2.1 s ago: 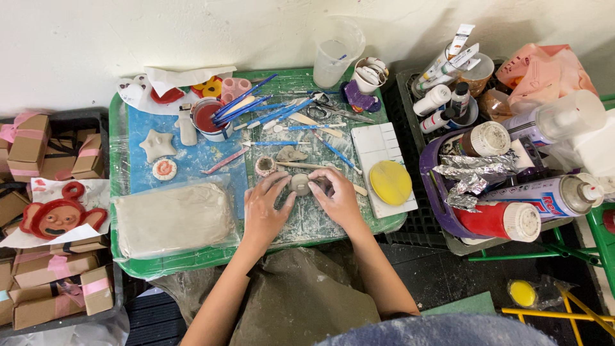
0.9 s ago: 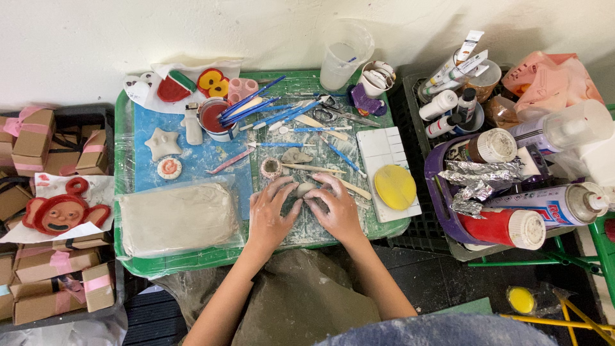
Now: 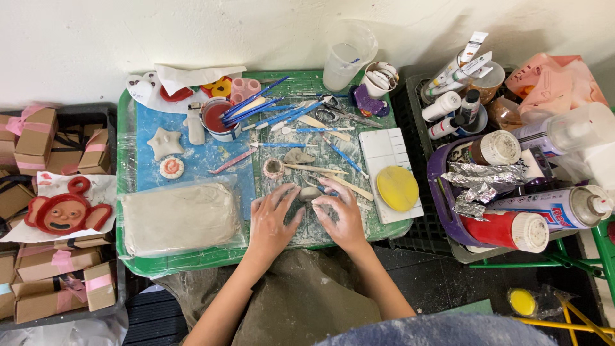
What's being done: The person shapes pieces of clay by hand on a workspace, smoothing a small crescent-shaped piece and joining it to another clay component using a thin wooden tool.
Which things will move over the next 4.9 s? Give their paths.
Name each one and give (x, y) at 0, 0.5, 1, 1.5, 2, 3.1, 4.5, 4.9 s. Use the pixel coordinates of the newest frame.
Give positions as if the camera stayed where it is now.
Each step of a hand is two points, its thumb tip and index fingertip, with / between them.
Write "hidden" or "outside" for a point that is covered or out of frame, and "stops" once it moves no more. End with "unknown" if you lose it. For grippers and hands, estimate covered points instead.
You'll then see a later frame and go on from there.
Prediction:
left hand: (301, 212)/(296, 189) (305, 214)/(301, 195) (300, 213)/(299, 198) (305, 211)/(300, 181) (304, 206)/(308, 176) stops
right hand: (315, 211)/(317, 202) (314, 212)/(317, 204) (314, 211)/(316, 203) (313, 208)/(315, 199) (320, 198)/(320, 190) (314, 195)/(316, 188) (314, 198)/(315, 188) (311, 198)/(311, 191)

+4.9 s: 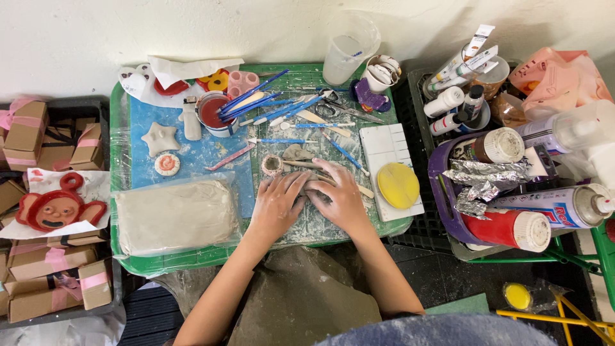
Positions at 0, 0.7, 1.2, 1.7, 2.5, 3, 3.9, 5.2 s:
left hand: (303, 201)/(306, 172) (304, 200)/(306, 172) (304, 200)/(307, 172) (304, 199)/(307, 171) (306, 193)/(307, 171) (305, 195)/(306, 172) (301, 199)/(310, 178) (310, 225)/(311, 213)
right hand: (310, 194)/(310, 186) (316, 193)/(319, 186) (313, 193)/(317, 186) (313, 194)/(317, 186) (314, 193)/(324, 179) (316, 194)/(319, 185) (321, 198)/(313, 191) (318, 224)/(321, 214)

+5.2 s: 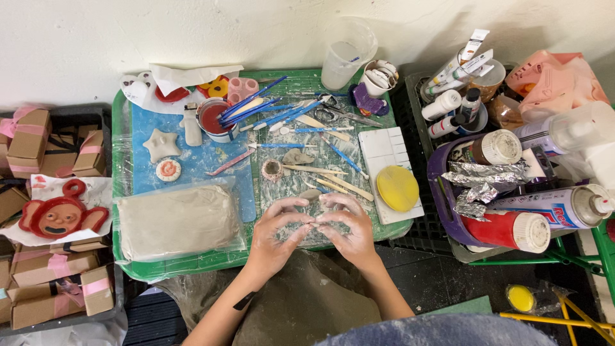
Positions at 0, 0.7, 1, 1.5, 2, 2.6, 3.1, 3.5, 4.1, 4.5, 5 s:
blue sculpting tool with white tips: (323, 189) (323, 189) (323, 189) (323, 189) (323, 189) (323, 189) (323, 189) (352, 193) (348, 200) (353, 198) (329, 233)
tiny bit of gray clay: (314, 222) (314, 223) (314, 221) (312, 220) (294, 222) (276, 213) (278, 214) (273, 217) (274, 215) (277, 210) (287, 217)
left hand: (310, 229)/(310, 217) (311, 230)/(310, 212) (307, 227)/(309, 218) (307, 227)/(308, 218) (291, 228)/(291, 218) (272, 220)/(274, 211) (274, 221)/(274, 214) (274, 222)/(274, 211) (273, 219)/(274, 210) (272, 216)/(277, 204) (282, 220)/(286, 213)
right hand: (318, 229)/(321, 218) (320, 226)/(323, 219) (316, 226)/(321, 219) (317, 224)/(319, 216) (350, 200)/(351, 194) (359, 203)/(358, 196) (360, 204)/(359, 199) (355, 207)/(358, 200) (352, 215)/(353, 195) (357, 200)/(345, 196) (323, 229)/(321, 226)

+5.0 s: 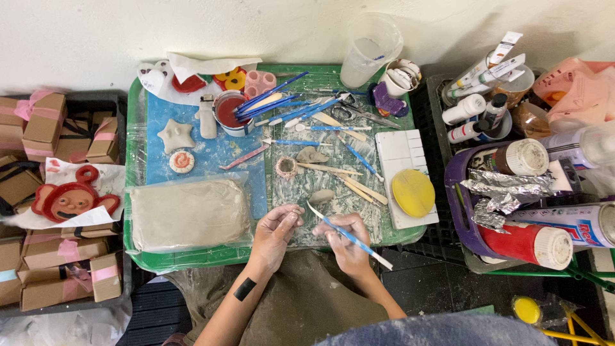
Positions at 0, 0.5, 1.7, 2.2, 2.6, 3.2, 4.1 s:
blue sculpting tool with white tips: (350, 236) (346, 227) (350, 231) (344, 246) (342, 255) (341, 258) (348, 149)
left hand: (292, 217)/(296, 209) (299, 220)/(303, 212) (301, 223)/(304, 217) (302, 226)/(303, 211) (302, 228)/(281, 201) (302, 228)/(288, 214) (290, 228)/(280, 211)
right hand: (334, 229)/(332, 225) (329, 220)/(331, 220) (324, 224)/(331, 221) (318, 230)/(329, 227) (315, 232)/(329, 232) (313, 233)/(327, 236) (321, 151)/(320, 147)

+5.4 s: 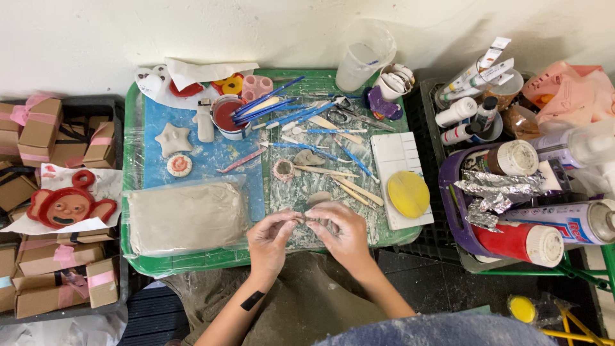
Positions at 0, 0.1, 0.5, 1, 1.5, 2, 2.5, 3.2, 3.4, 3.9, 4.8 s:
tiny bit of gray clay: (302, 219) (303, 221) (310, 229) (313, 231) (317, 223) (299, 236) (283, 228) (281, 231) (281, 233) (280, 235) (415, 188)
left hand: (292, 224)/(292, 218) (296, 227)/(292, 218) (306, 233)/(305, 225) (309, 234)/(311, 225) (314, 243)/(322, 224) (270, 211)/(299, 192) (239, 199)/(280, 174) (228, 261)/(229, 171) (235, 270)/(238, 178) (210, 227)/(264, 159) (254, 248)/(284, 185)
right hand: (309, 221)/(310, 214) (310, 226)/(311, 217) (315, 232)/(315, 226) (317, 234)/(319, 231) (323, 227)/(323, 223) (299, 238)/(302, 233) (294, 238)/(289, 226) (287, 256)/(272, 232) (289, 252)/(272, 227) (285, 243)/(284, 229) (418, 190)/(418, 184)

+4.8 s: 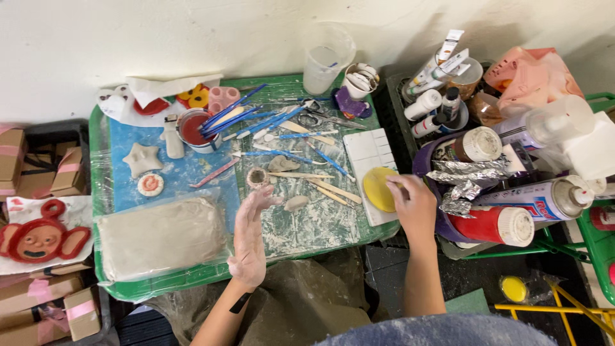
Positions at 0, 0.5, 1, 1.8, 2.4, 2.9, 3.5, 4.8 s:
tiny bit of gray clay: (388, 182) (375, 175) (378, 170) (310, 224) (303, 235) (301, 229) hidden hidden
left hand: (227, 260)/(255, 193) (247, 262)/(260, 197) (252, 246)/(255, 196) (306, 234)/(304, 222) (299, 244)/(305, 230) (297, 239)/(294, 229) (302, 240)/(296, 214) (297, 208)/(296, 184)
right hand: (391, 183)/(391, 178) (378, 179)/(377, 175) (381, 171)/(382, 168) (318, 227)/(314, 221) (306, 239)/(304, 232) (309, 235)/(305, 228) (311, 225)/(306, 223) (305, 204)/(306, 197)

